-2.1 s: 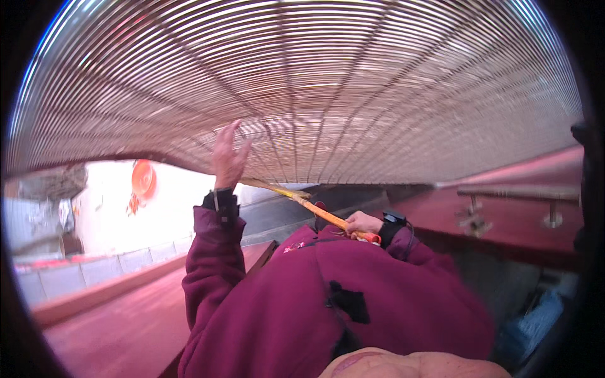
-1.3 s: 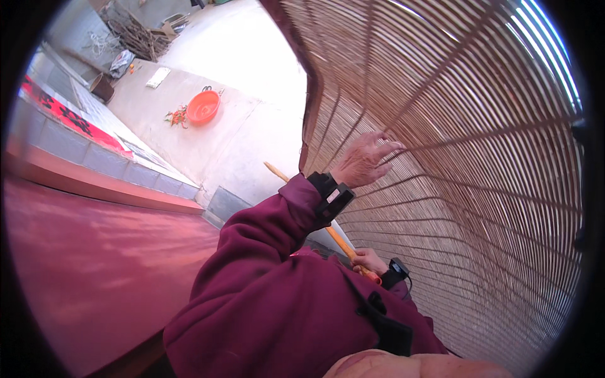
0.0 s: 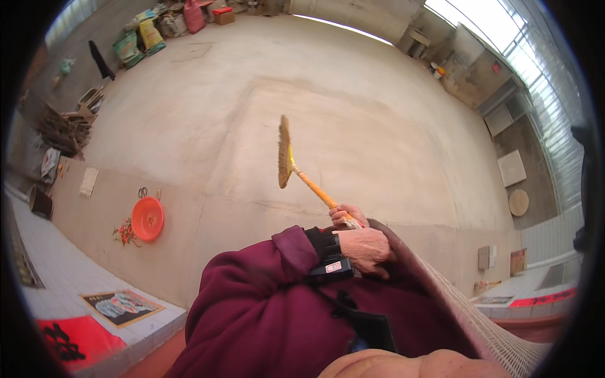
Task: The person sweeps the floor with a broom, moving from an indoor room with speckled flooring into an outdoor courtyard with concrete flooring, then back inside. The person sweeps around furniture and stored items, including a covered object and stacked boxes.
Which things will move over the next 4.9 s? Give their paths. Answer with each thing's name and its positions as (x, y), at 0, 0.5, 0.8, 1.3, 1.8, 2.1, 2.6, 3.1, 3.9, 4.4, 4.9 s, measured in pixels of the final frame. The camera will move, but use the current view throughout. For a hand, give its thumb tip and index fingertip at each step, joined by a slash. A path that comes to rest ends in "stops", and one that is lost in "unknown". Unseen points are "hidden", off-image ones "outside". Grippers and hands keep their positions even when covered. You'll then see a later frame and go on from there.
orange-handled broom: (302, 177) (361, 207) (377, 238) (385, 264) (347, 191) (370, 168) (413, 229) (411, 212) (400, 135) (441, 170) (406, 135)
bamboo door curtain: (458, 307) outside stops
left hand: (385, 277)/(388, 261) (245, 222)/(247, 214) (214, 206)/(212, 205) (239, 186)/(236, 187) (247, 190)/(245, 189) (271, 177)/(268, 177) (282, 162)/(279, 164) (294, 150)/(290, 152) (331, 132)/(327, 134) (346, 125)/(342, 127) (366, 115)/(362, 117)
right hand: (337, 207)/(339, 210) (369, 240)/(368, 241) (378, 254)/(377, 256) (369, 259)/(369, 262) (340, 210)/(338, 211) (367, 196)/(365, 197) (407, 233)/(406, 235) (401, 211)/(402, 213) (403, 151)/(402, 152) (436, 173)/(437, 173) (405, 143)/(405, 143)

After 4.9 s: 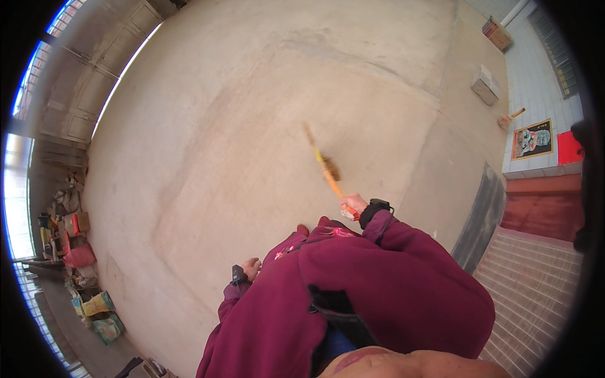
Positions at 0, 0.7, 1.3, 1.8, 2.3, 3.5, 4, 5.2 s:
orange-handled broom: (328, 177) (362, 106) (343, 84) (259, 86) (306, 43) (250, 38) (275, 17) (229, 17)
left hand: (260, 261)/(257, 258) (245, 213)/(246, 215) (240, 185)/(240, 187) (238, 165)/(240, 170) (223, 131)/(226, 138) (218, 95)/(221, 103) (200, 94)/(206, 102) (189, 74)/(194, 80)
right hand: (341, 202)/(342, 205) (372, 131)/(373, 134) (345, 101)/(346, 102) (291, 94)/(293, 96) (317, 52)/(317, 53) (269, 40)/(270, 42) (279, 21)/(280, 21) (239, 18)/(239, 19)

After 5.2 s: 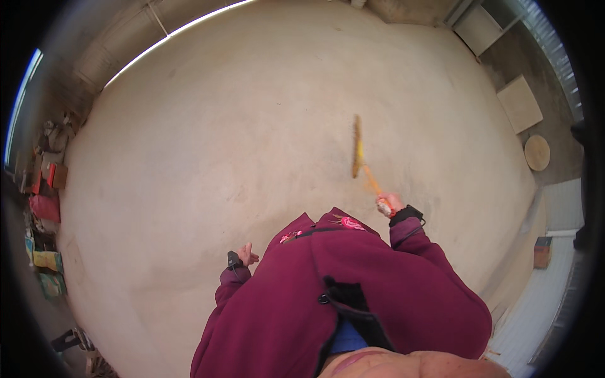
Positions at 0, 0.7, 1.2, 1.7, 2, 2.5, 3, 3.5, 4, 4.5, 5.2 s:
orange-handled broom: (367, 171) (370, 133) (232, 118) (207, 100) (226, 90) (152, 136) (165, 190) (152, 189) (130, 222) (143, 225) (102, 243)
left hand: (249, 242)/(253, 248) (244, 243)/(250, 250) (240, 229)/(246, 238) (211, 197)/(221, 202) (223, 205)/(234, 208) (229, 200)/(239, 204) (232, 193)/(244, 194) (220, 201)/(231, 198) (214, 211)/(224, 208) (187, 217)/(196, 214) (155, 249)/(164, 246)
right hand: (380, 195)/(379, 198) (372, 136)/(372, 135) (249, 129)/(252, 132) (233, 91)/(237, 90) (229, 86)/(231, 86) (165, 128)/(165, 128) (177, 149)/(180, 147) (154, 157)/(156, 154) (138, 189)/(140, 187) (140, 197)/(141, 194) (106, 217)/(108, 215)

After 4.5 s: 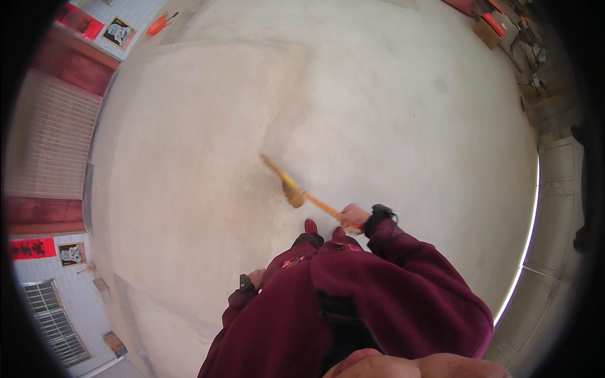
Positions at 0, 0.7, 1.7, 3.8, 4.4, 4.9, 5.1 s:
orange-handled broom: (307, 197) (335, 96) (410, 53) (487, 148) (500, 134) (522, 126) (528, 157)
left hand: (266, 270)/(266, 275) (269, 194)/(269, 204) (290, 136)/(286, 144) (403, 56)/(393, 60) (435, 63)/(427, 65) (463, 69)/(454, 69) (478, 69)/(468, 69)
right hand: (340, 218)/(343, 222) (360, 139)/(361, 144) (409, 77)/(409, 80) (485, 151)/(484, 150) (493, 131)/(493, 131) (518, 136)/(516, 135) (521, 158)/(521, 157)

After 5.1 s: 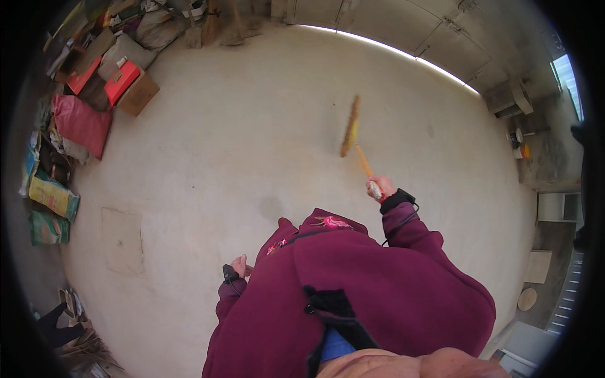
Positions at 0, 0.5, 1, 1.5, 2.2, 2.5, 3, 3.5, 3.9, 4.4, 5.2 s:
orange-handled broom: (360, 152) (386, 128) (281, 91) (215, 95) (160, 144) (147, 155) (165, 155) (116, 142) (132, 181) (106, 149) (79, 149)
left hand: (248, 255)/(249, 262) (240, 235)/(243, 244) (245, 227)/(248, 235) (226, 222)/(234, 231) (220, 244)/(233, 247) (227, 244)/(237, 248) (208, 225)/(218, 230) (201, 221)/(212, 225) (157, 214)/(169, 218) (154, 218)/(164, 224) (128, 203)/(136, 206)
right hand: (371, 178)/(370, 181) (383, 140)/(384, 142) (289, 115)/(291, 117) (249, 101)/(251, 104) (181, 135)/(182, 136) (180, 136)/(185, 136) (183, 126)/(187, 125) (142, 127)/(146, 126) (141, 149)/(146, 148) (118, 134)/(121, 133) (88, 137)/(89, 135)

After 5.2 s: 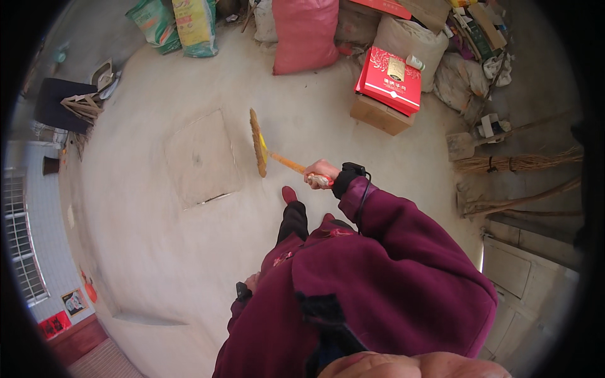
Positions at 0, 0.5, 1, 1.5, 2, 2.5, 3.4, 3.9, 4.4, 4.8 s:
orange-handled broom: (276, 157) (294, 89) (275, 87) (326, 53) (344, 111) (325, 116) (332, 58) (333, 30) (316, 56) (344, 33)
left hand: (259, 275)/(261, 274) (226, 232)/(228, 239) (218, 207)/(220, 217) (228, 206)/(230, 212) (230, 180)/(230, 190) (223, 192)/(223, 203) (233, 197)/(234, 205) (241, 180)/(241, 192) (239, 178)/(237, 187) (244, 182)/(244, 191)
right hand: (305, 171)/(310, 176) (311, 110)/(313, 112) (311, 98)/(311, 101) (340, 83)/(339, 87) (358, 150)/(358, 156) (336, 147)/(339, 146) (333, 59)/(332, 59) (348, 58)/(348, 61) (351, 68)/(351, 70) (365, 52)/(363, 54)

